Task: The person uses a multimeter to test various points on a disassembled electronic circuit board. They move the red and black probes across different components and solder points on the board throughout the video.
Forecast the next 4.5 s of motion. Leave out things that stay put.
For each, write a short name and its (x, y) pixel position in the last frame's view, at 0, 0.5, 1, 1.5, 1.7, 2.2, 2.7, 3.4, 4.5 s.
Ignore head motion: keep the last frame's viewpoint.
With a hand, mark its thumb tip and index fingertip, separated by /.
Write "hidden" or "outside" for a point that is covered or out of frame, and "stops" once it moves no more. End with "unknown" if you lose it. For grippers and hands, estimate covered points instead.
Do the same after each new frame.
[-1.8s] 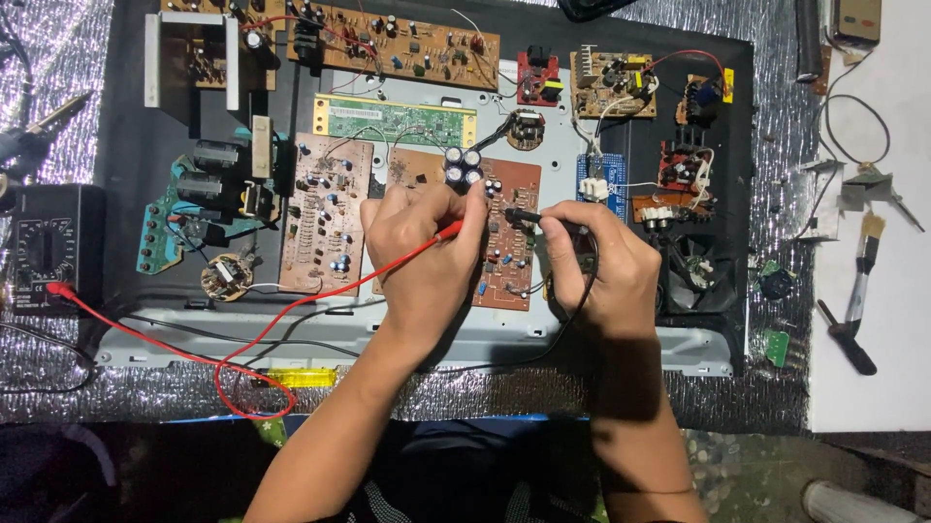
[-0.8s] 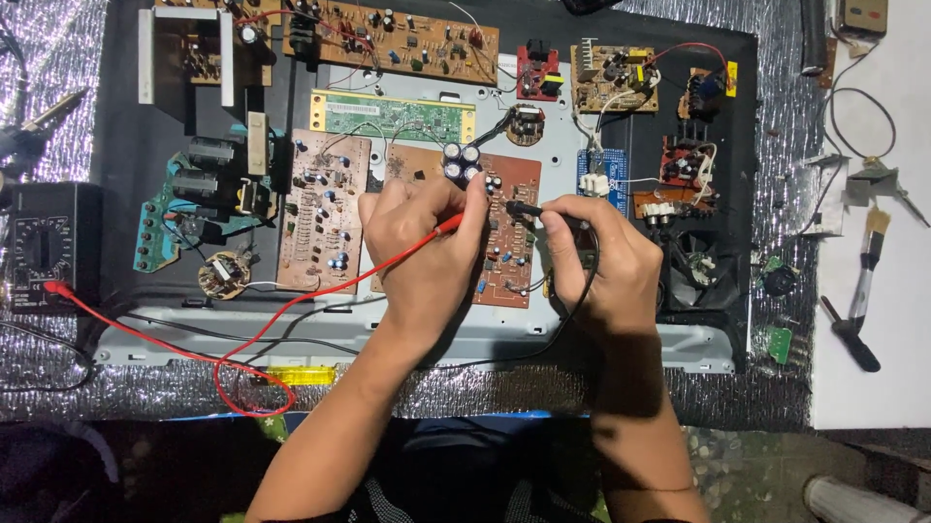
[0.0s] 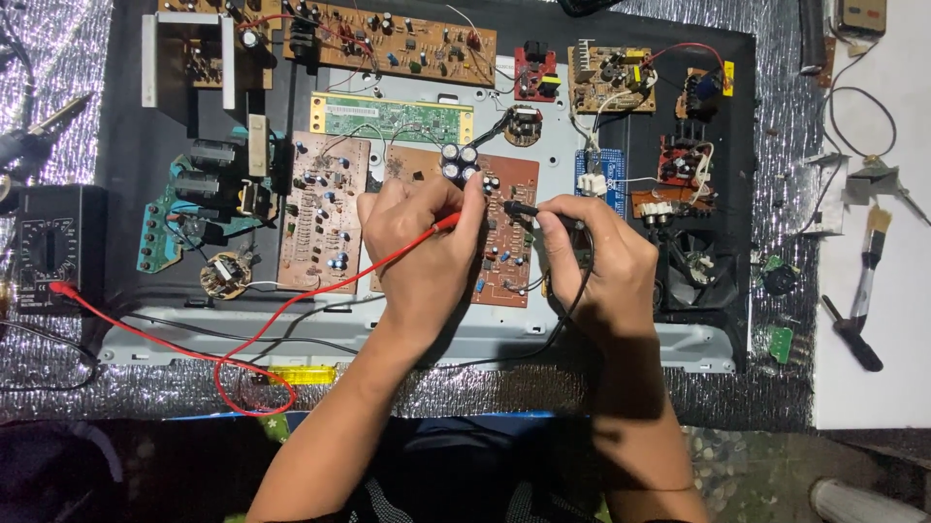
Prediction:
red multimeter probe: (449, 221) (446, 221) (448, 219) (449, 215) (449, 215) (450, 214) (453, 214) (473, 250) (466, 295)
black multimeter probe: (527, 211) (526, 210) (529, 207) (528, 207) (527, 207) (528, 206) (526, 208) (550, 217) (540, 265)
left hand: (475, 175)/(465, 220) (473, 174)/(463, 220) (472, 174)/(463, 219) (473, 174)/(462, 214) (475, 173)/(464, 216) (475, 170)/(464, 213) (477, 171)/(468, 213) (507, 202)/(485, 246) (501, 255)/(478, 300)
right hand: (545, 212)/(542, 210) (545, 212)/(541, 211) (548, 210)/(546, 207) (543, 213)/(542, 208) (543, 213)/(542, 208) (545, 210)/(541, 207) (542, 213)/(541, 208) (573, 213)/(569, 214) (557, 251)/(549, 258)

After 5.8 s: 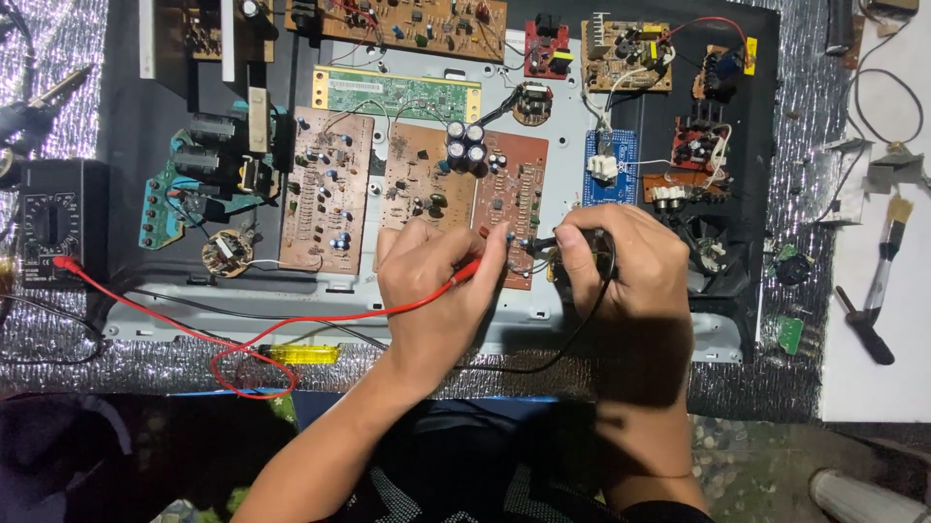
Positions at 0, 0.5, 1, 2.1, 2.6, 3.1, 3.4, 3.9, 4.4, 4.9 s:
red multimeter probe: (468, 270) (470, 270) (473, 263) (469, 261) (472, 246) (472, 244) (471, 240) (471, 238) (468, 237) (471, 230)
black multimeter probe: (548, 243) (546, 241) (554, 234) (555, 225) stops
left hand: (500, 228)/(479, 272) (503, 229)/(481, 271) (506, 221)/(482, 267) (503, 214)/(483, 258) (503, 201)/(481, 246) (503, 203)/(478, 247) (509, 201)/(483, 243) (510, 196)/(485, 241) (509, 197)/(481, 239) (505, 179)/(478, 241)
right hand: (566, 225)/(558, 238) (568, 218)/(555, 237) (575, 224)/(565, 235) (573, 209)/(565, 220) (579, 202)/(567, 217) (577, 204)/(570, 218) (576, 206)/(568, 220) stops

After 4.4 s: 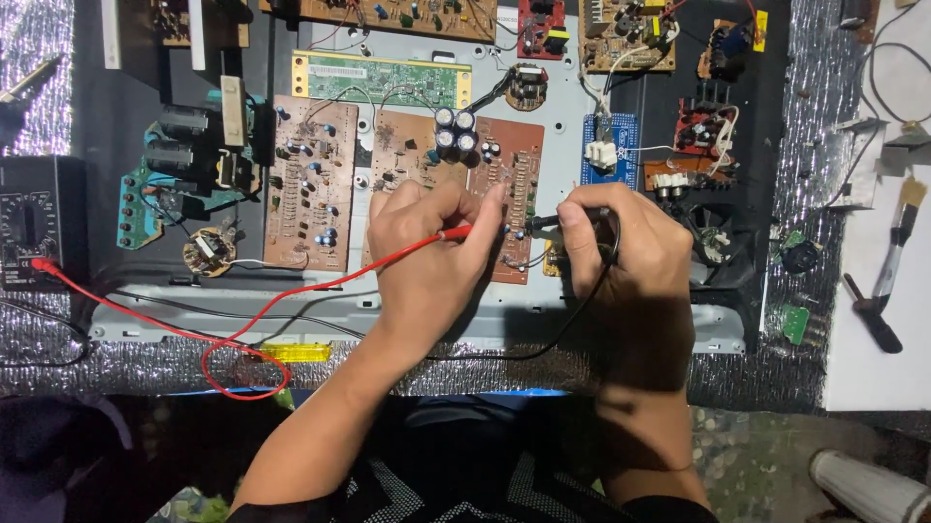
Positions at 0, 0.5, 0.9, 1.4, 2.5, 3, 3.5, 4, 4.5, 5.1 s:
left hand: (501, 190)/(472, 235) (496, 171)/(469, 237) (487, 162)/(475, 231) (487, 162)/(476, 233) (490, 167)/(478, 234) (486, 163)/(474, 228) (488, 163)/(478, 230) (488, 160)/(478, 226) (495, 162)/(484, 225) (497, 164)/(485, 228)

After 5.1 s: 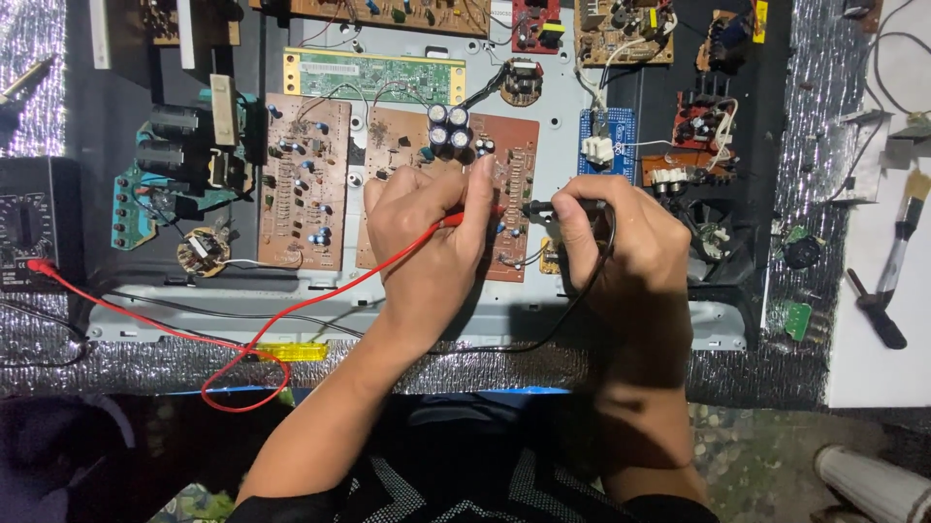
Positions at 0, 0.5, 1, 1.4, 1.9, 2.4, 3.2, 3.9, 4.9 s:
red multimeter probe: (458, 219) (459, 219) (459, 215) (461, 215) (463, 216) (462, 213) (464, 213) (469, 213) (477, 210)
left hand: (487, 161)/(477, 226) (489, 161)/(479, 225) (486, 157)/(473, 223) (491, 159)/(477, 221) (492, 161)/(478, 224) (492, 156)/(481, 219) (495, 156)/(481, 220) (505, 157)/(484, 221) (509, 151)/(489, 217)

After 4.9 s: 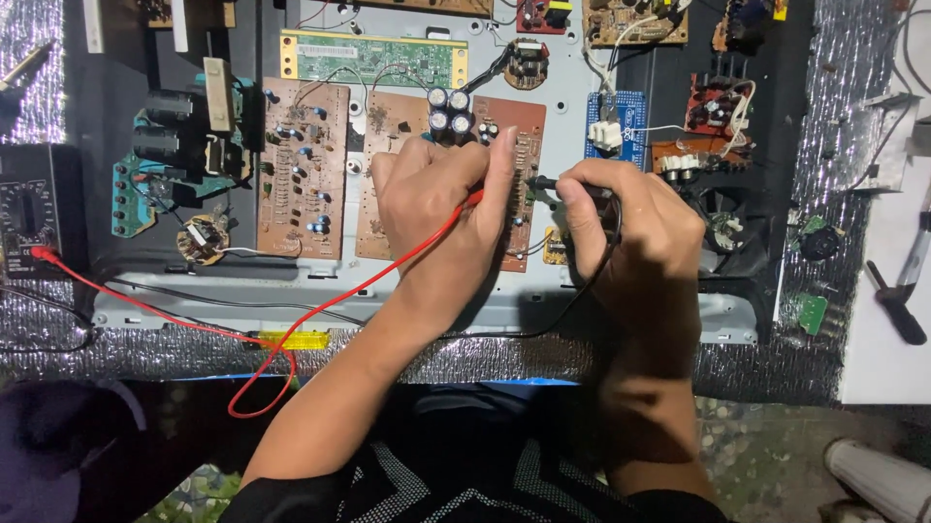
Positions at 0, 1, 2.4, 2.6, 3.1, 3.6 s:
red multimeter probe: (476, 198) (482, 190) (484, 177) (494, 173) (480, 161) (458, 186)
left hand: (509, 136)/(489, 205) (519, 123)/(483, 201) (514, 114)/(487, 183) (522, 109)/(505, 168) (502, 101)/(489, 161) (505, 119)/(463, 193)
right hand: (568, 174)/(565, 184) (573, 179)/(578, 180) (575, 175)/(579, 176) (576, 178)/(577, 177) (576, 174)/(581, 169) (571, 181)/(571, 174)

